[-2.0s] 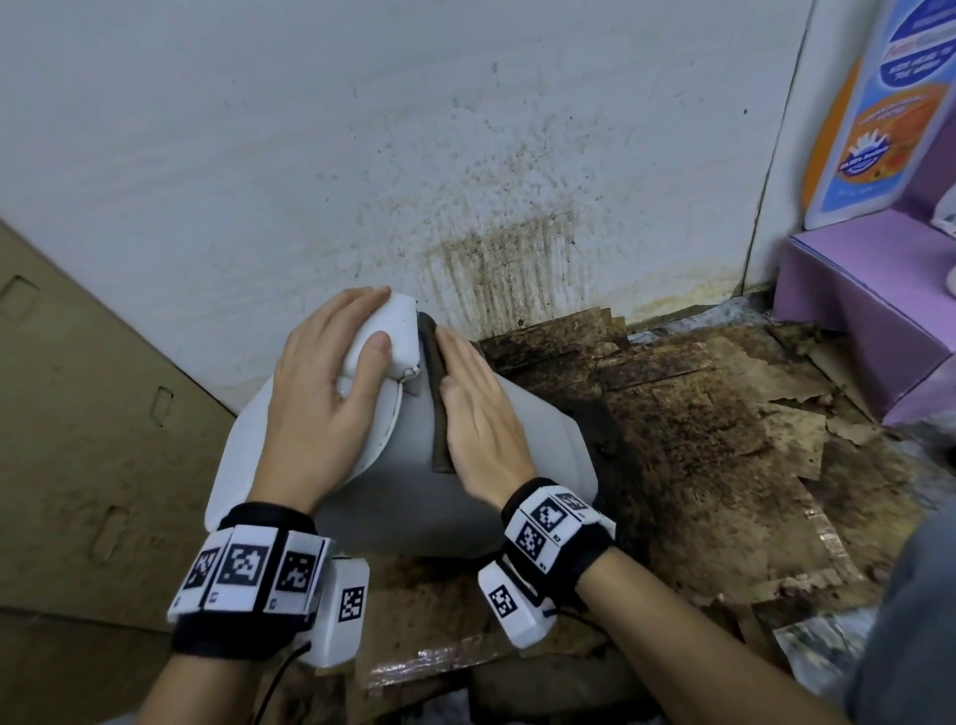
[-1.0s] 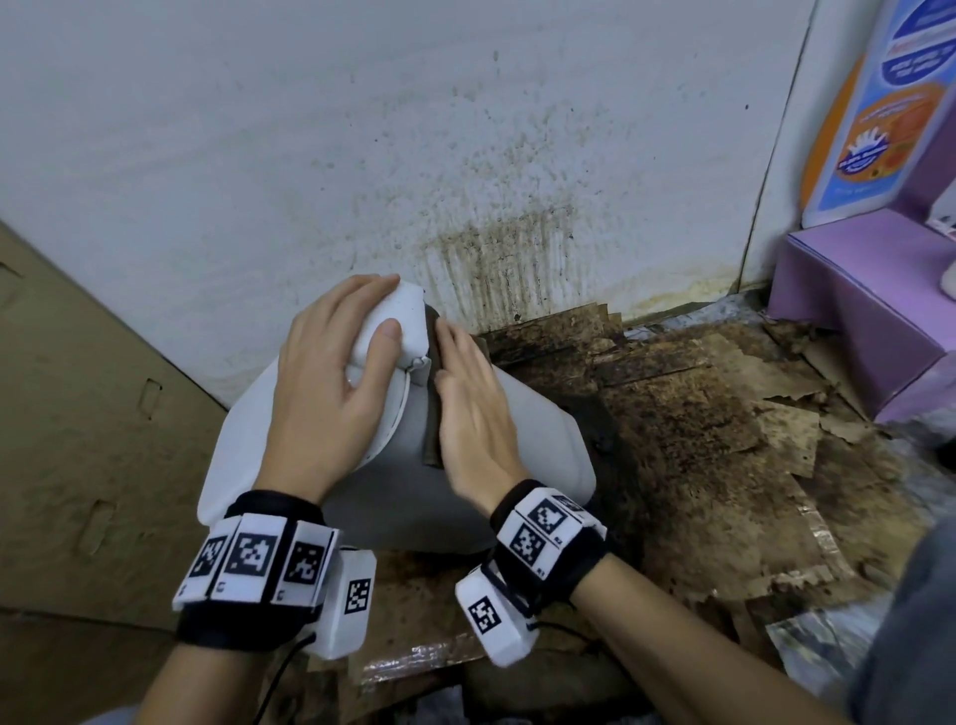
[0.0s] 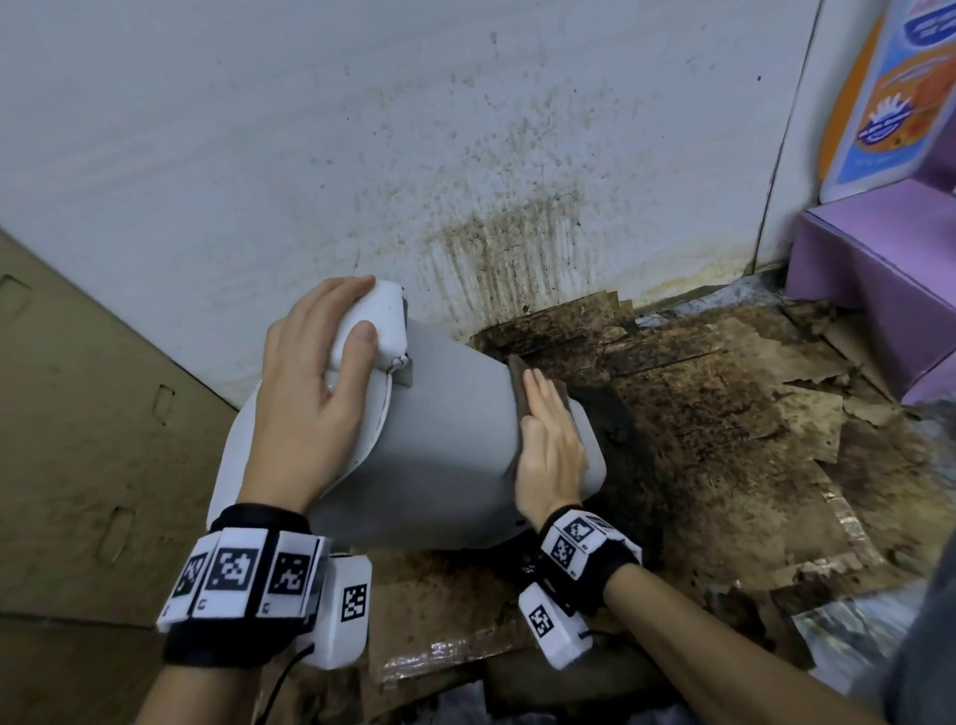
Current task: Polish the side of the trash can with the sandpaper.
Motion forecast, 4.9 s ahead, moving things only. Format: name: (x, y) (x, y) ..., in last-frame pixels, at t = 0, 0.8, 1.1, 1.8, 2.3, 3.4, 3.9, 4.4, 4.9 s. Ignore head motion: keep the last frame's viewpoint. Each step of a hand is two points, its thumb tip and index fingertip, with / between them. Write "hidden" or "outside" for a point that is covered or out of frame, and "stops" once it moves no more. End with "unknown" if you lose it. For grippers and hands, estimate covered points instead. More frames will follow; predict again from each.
gray trash can with white lid: (408, 431) (409, 435) (409, 439) (392, 445) (393, 449) (399, 442) (398, 444) (407, 443) (409, 442)
dark brown sandpaper sheet: (521, 410) (537, 420) (539, 415) (415, 330) (417, 331) (432, 323) (469, 385) (571, 429) (499, 396)
left hand: (357, 326)/(370, 285) (361, 322)/(371, 279) (358, 324)/(365, 276) (359, 336)/(359, 292) (372, 336)/(363, 288) (396, 333)/(382, 282) (366, 337)/(356, 285) stops
right hand: (538, 414)/(530, 369) (534, 411)/(528, 372) (545, 403)/(528, 368) (422, 312)/(388, 259) (423, 345)/(394, 296) (451, 289)/(407, 250) (481, 374)/(469, 329) (565, 412)/(573, 388) (503, 389)/(500, 351)

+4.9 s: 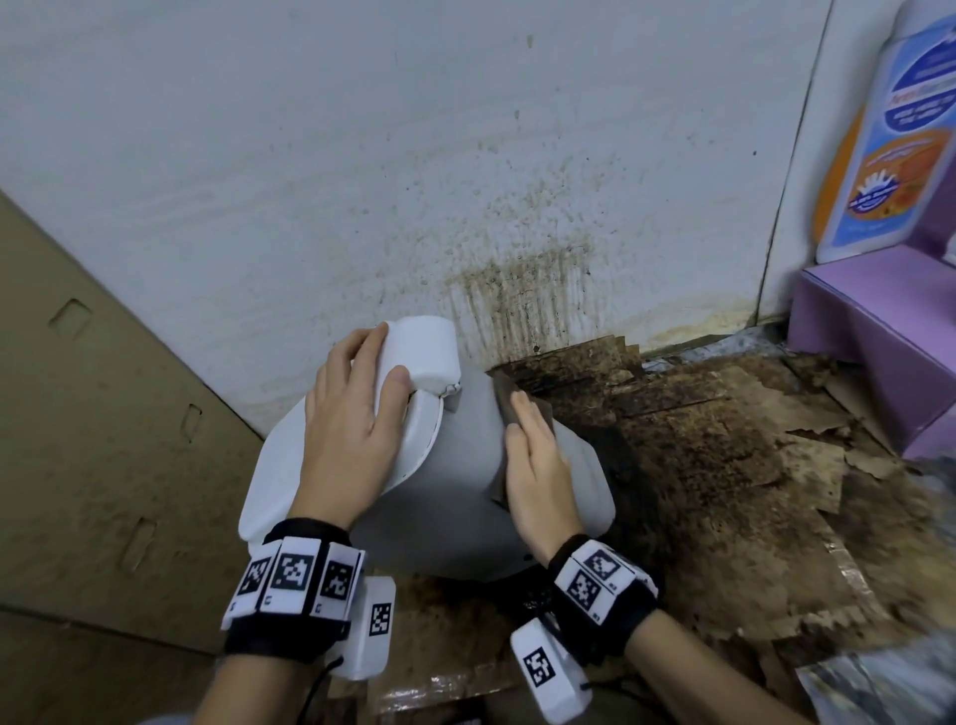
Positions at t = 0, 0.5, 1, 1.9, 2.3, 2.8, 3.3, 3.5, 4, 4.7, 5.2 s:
gray trash can with white lid: (427, 465) (426, 465) (436, 463) (432, 461) (431, 465) (427, 463) (436, 456) (450, 452) (504, 455) (534, 458) (543, 470)
dark brown sandpaper sheet: (509, 429) (503, 429) (580, 467) (472, 419) (557, 453) (559, 443) (515, 364) (556, 348) (644, 354) (698, 386) (722, 442)
left hand: (393, 369)/(386, 325) (395, 370)/(389, 324) (405, 369)/(398, 324) (406, 367)/(398, 323) (390, 373)/(384, 326) (390, 370)/(385, 326) (460, 370)/(438, 324) (418, 346)/(421, 306) (385, 415)/(342, 426) (431, 398)/(364, 391) (448, 381)/(398, 377)
right hand: (514, 423)/(512, 387) (514, 420)/(501, 383) (585, 447)/(585, 430) (480, 397)/(476, 360) (565, 444)/(556, 416) (574, 428)/(559, 413) (522, 329)/(511, 317) (535, 329)/(548, 310) (613, 342)/(625, 336) (657, 368)/(676, 383) (709, 422)/(731, 391)

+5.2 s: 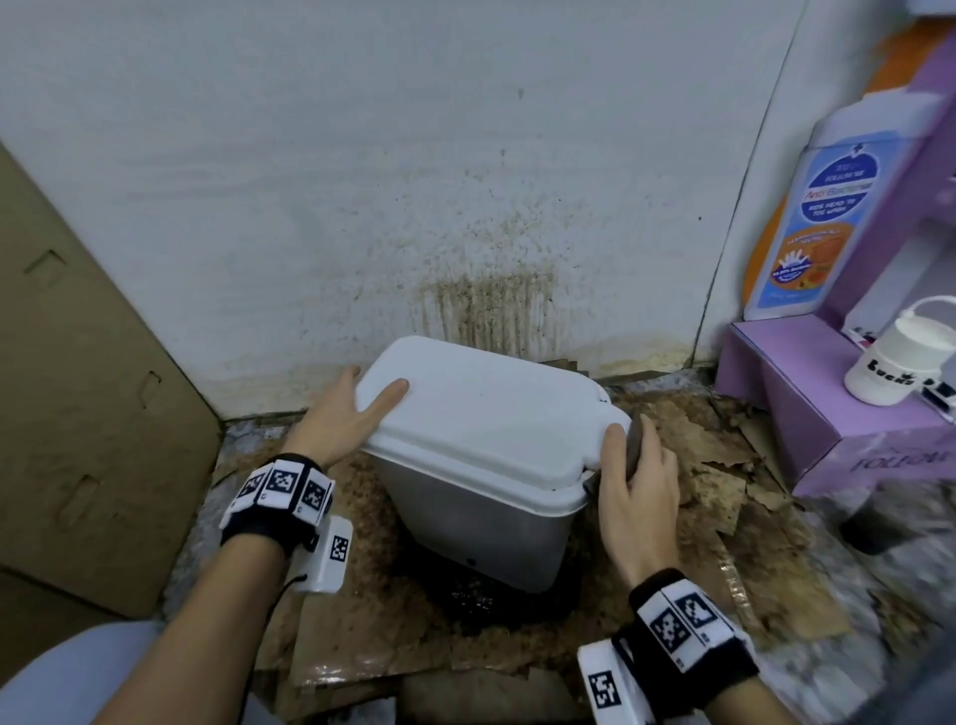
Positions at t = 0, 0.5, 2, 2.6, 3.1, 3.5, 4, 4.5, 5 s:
gray trash can with white lid: (481, 459) (483, 453) (507, 436) (493, 445) (479, 452) (447, 453) (411, 455) (412, 458) (404, 455)
dark brown sandpaper sheet: (629, 450) (632, 385) (600, 444) (581, 452) (563, 446) (515, 440) (478, 435) (439, 449) (498, 506)
left hand: (409, 371)/(365, 366) (389, 389)/(309, 412) (454, 391)/(456, 378) (435, 403)/(442, 389) (418, 386)/(384, 363) (472, 417)/(459, 388) (415, 424)/(406, 397) (393, 426)/(381, 391) (389, 430)/(376, 393)
right hand: (618, 430)/(642, 410) (635, 363)/(629, 353) (567, 420)/(594, 406) (583, 426)/(580, 411) (573, 428)/(557, 412) (527, 425)/(504, 411) (495, 428)/(483, 401) (444, 460)/(438, 420) (504, 511)/(503, 483)

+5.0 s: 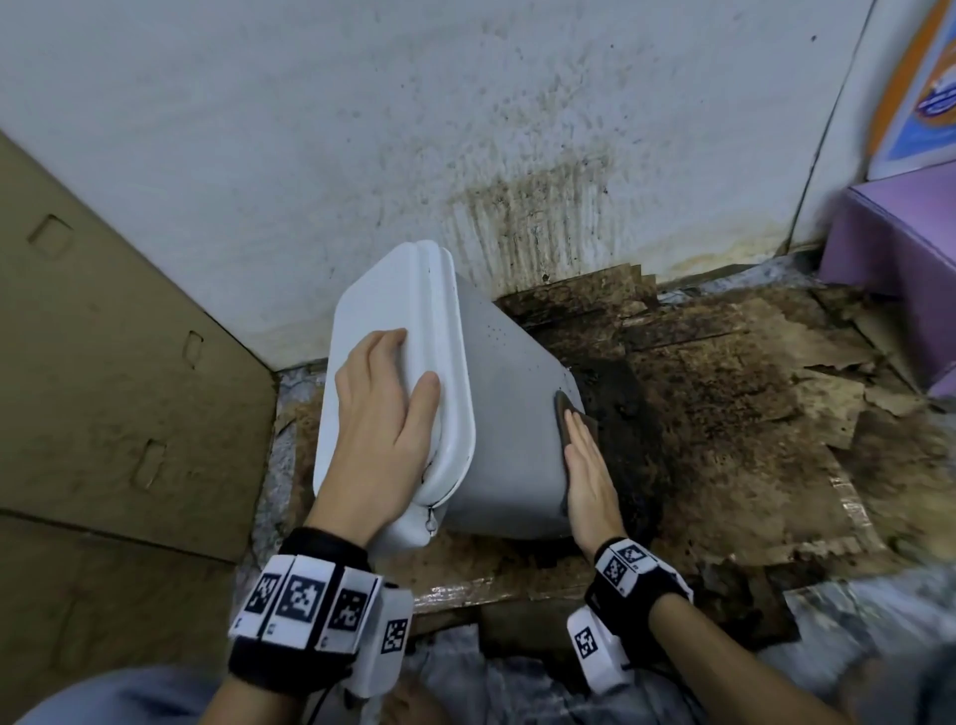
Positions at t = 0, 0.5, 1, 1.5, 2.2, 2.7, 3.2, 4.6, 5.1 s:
dark brown sandpaper sheet: (565, 441) (495, 411) (572, 453) (534, 429) (549, 438) (567, 444) (465, 397) (548, 384) (480, 381)
left hand: (426, 374)/(405, 331) (412, 381)/(395, 337) (393, 387)/(380, 344) (396, 387)/(384, 343) (377, 394)/(366, 350) (390, 392)/(376, 346) (397, 386)/(381, 341) (399, 387)/(387, 341) (390, 391)/(378, 346)
right hand: (572, 446)/(567, 414) (503, 430)/(488, 378) (583, 453)/(574, 421) (525, 440)/(523, 398) (549, 451)/(544, 414) (560, 452)/(567, 422) (457, 409)/(453, 353) (525, 385)/(539, 358) (462, 395)/(466, 347)

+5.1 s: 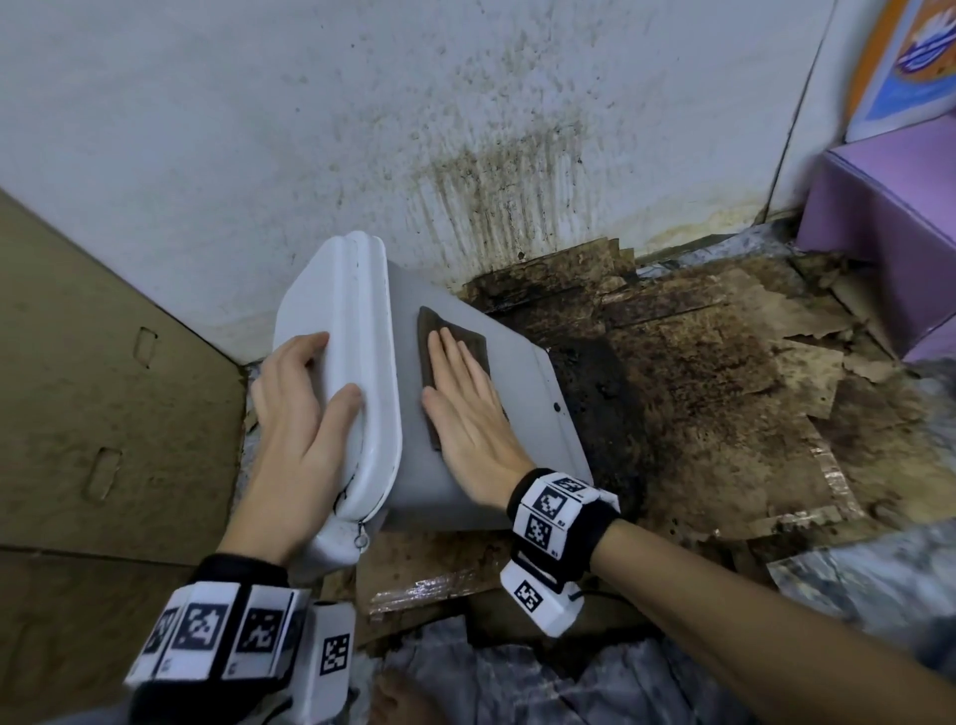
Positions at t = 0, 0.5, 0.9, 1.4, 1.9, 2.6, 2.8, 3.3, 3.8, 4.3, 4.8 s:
dark brown sandpaper sheet: (451, 371) (532, 381) (530, 381) (461, 375) (503, 362) (513, 370) (464, 371) (497, 403) (507, 420) (442, 409) (522, 429)
right hand: (432, 388)/(435, 335) (526, 391)/(516, 370) (511, 382)/(527, 351) (441, 386)/(449, 337) (491, 367)/(496, 331) (488, 365)/(499, 334) (445, 367)/(448, 326) (495, 413)/(485, 369) (495, 394)/(499, 361) (446, 411)/(425, 360) (509, 437)/(514, 396)

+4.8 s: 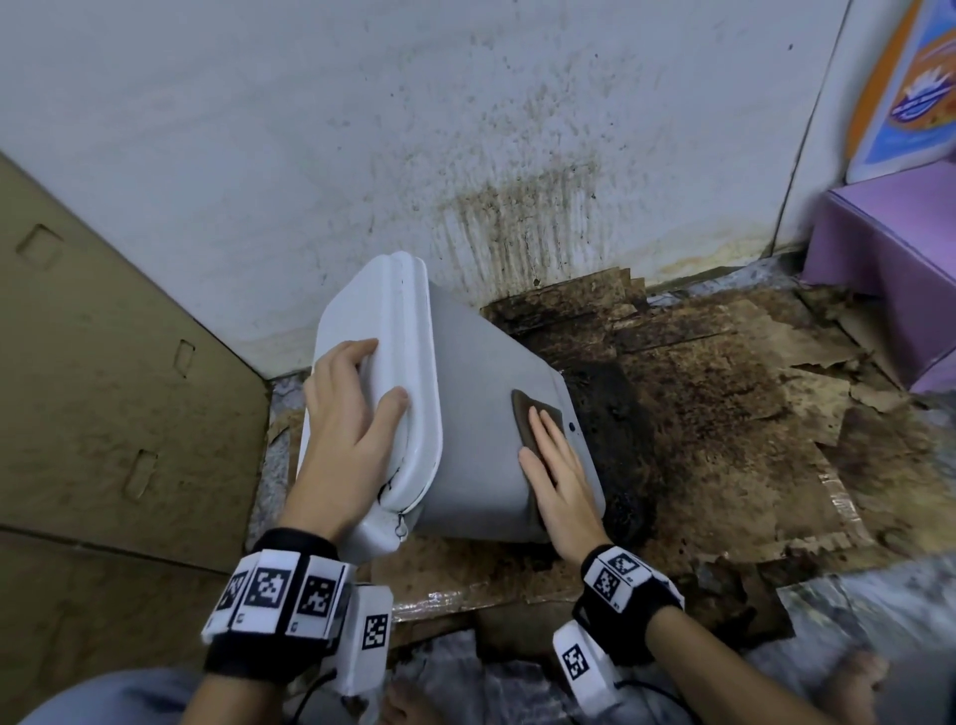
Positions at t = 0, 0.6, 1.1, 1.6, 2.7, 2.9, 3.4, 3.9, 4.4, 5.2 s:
gray trash can with white lid: (442, 408) (435, 406) (421, 402) (417, 402) (416, 398) (411, 397) (420, 400) (421, 400) (420, 399) (433, 400)
dark brown sandpaper sheet: (536, 441) (506, 423) (435, 381) (448, 366) (443, 379) (440, 359) (443, 307) (442, 396) (445, 313) (445, 427)
left hand: (394, 390)/(378, 346) (404, 385)/(387, 338) (386, 368)/(397, 335) (392, 374)/(398, 333) (401, 372)/(409, 330) (396, 370)/(404, 332) (398, 368)/(409, 332) (403, 370)/(409, 330) (398, 374)/(405, 329) (412, 371)/(421, 330)
right hand: (523, 448)/(529, 410) (517, 397)/(497, 368) (446, 365)/(423, 327) (417, 329)/(413, 286) (432, 344)/(447, 297) (421, 317)/(437, 274) (409, 268)/(413, 228) (427, 376)/(420, 327) (413, 270)/(412, 233) (451, 398)/(445, 341)

